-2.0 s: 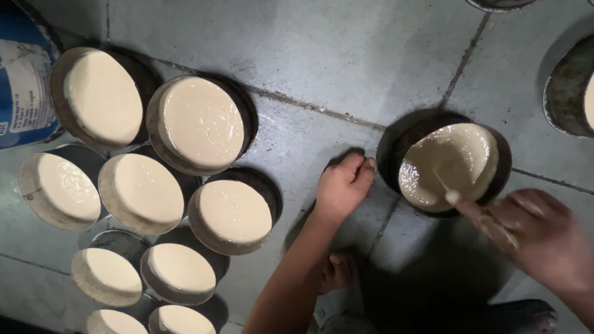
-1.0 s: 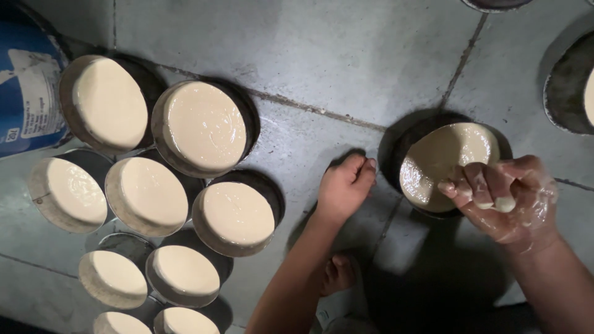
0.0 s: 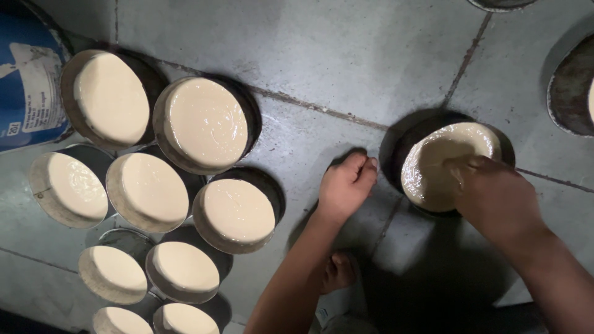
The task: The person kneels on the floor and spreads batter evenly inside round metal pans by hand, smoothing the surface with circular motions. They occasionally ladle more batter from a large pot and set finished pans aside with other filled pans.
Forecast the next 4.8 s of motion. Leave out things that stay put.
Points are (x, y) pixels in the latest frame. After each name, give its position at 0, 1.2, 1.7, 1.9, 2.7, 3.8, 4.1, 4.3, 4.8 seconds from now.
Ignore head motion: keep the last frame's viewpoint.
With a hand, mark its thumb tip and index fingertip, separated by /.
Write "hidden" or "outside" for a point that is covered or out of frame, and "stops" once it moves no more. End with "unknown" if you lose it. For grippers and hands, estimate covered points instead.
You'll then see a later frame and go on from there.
right hand: (462, 182)/(447, 164) (488, 213)/(468, 188) (484, 179)/(480, 182) (480, 187)/(491, 195) (471, 211)/(440, 179) (479, 197)/(446, 161) (491, 216)/(458, 178) (491, 198)/(465, 161) (460, 220)/(449, 174)

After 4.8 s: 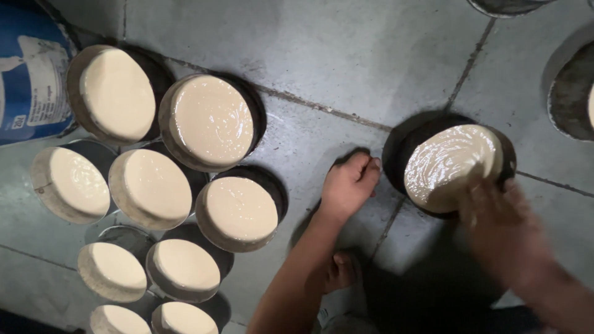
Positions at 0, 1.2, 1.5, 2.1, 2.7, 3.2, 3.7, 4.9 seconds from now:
right hand: (461, 227)/(452, 180) (479, 193)/(474, 179) (468, 185)/(461, 179) (469, 187)/(455, 174) (494, 232)/(471, 214) (464, 186)/(461, 172) (479, 186)/(464, 169) (473, 196)/(446, 182)

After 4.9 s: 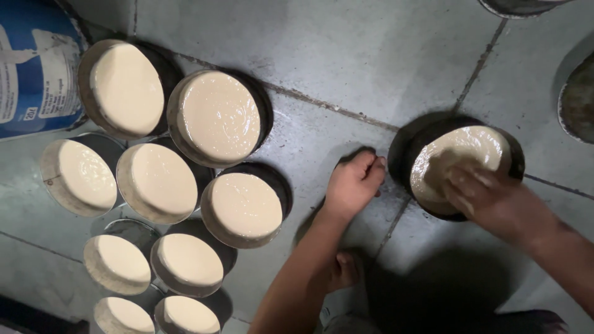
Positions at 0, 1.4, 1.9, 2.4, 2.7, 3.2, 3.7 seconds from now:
right hand: (476, 196)/(449, 182) (582, 171)/(536, 169) (478, 185)/(477, 181) (468, 185)/(457, 172) (467, 188)/(460, 173) (504, 240)/(484, 212) (515, 191)/(490, 184)

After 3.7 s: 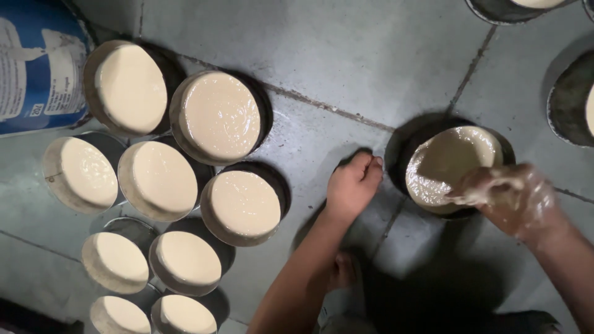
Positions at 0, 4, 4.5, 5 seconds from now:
round metal pan of batter: (579, 100) (501, 122) (495, 178) (520, 102)
left hand: (378, 160)/(374, 166) (465, 132)/(463, 90) (466, 195)/(449, 157) (480, 128)/(469, 83)

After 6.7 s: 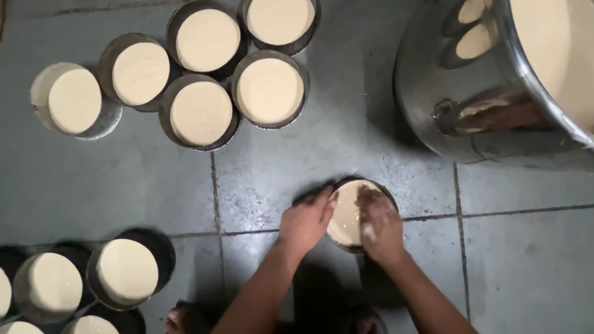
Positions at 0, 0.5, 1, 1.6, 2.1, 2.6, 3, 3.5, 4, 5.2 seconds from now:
round metal pan of batter: (360, 215) (362, 212) (362, 214) (363, 211) (363, 213) (354, 215) (355, 215) (347, 221) stops
left hand: (330, 202)/(327, 186) (331, 198)/(335, 182) (335, 196)/(340, 180) (334, 195)/(340, 178) (330, 196)/(338, 179) (330, 190)/(338, 179) (328, 196)/(331, 187) (320, 251)/(310, 230) (317, 216)/(308, 219) (326, 248)/(322, 257)
right hand: (369, 212)/(363, 207) (363, 264)/(362, 235) (408, 242)/(383, 219) (355, 241)/(362, 212) (400, 264)/(386, 242) (389, 258)/(377, 237) (364, 260)/(350, 245) (349, 234)/(349, 224) (344, 240)/(342, 210) (348, 234)/(340, 208)

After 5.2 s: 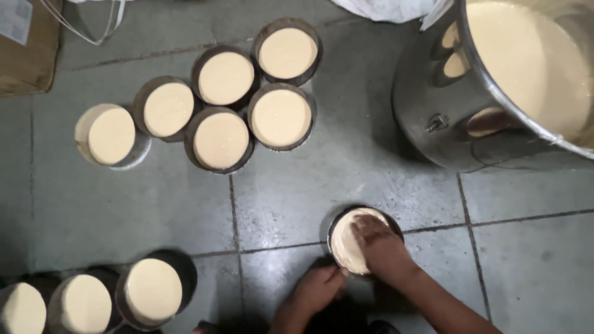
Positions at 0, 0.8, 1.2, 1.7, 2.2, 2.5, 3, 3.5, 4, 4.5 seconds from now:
round metal pan of batter: (365, 241) (367, 245) (367, 244) (371, 241) (370, 242) (376, 244) (373, 248) (374, 250) (377, 245) (373, 252)
left hand: (342, 267)/(340, 277) (341, 269)/(339, 274) (340, 253)/(333, 257) (339, 247)/(331, 251) (348, 272)/(351, 275) (343, 246)/(335, 246) (353, 280)/(352, 282) (345, 260)/(341, 265) (345, 248)/(336, 252) (352, 278)/(352, 281)
right hand: (363, 252)/(353, 228) (365, 260)/(357, 233) (376, 254)/(368, 230) (368, 258)/(357, 235) (363, 263)/(351, 237) (367, 263)/(358, 239) (371, 263)/(362, 239) (376, 260)/(369, 241) (368, 264)/(355, 244) (369, 262)/(361, 240)

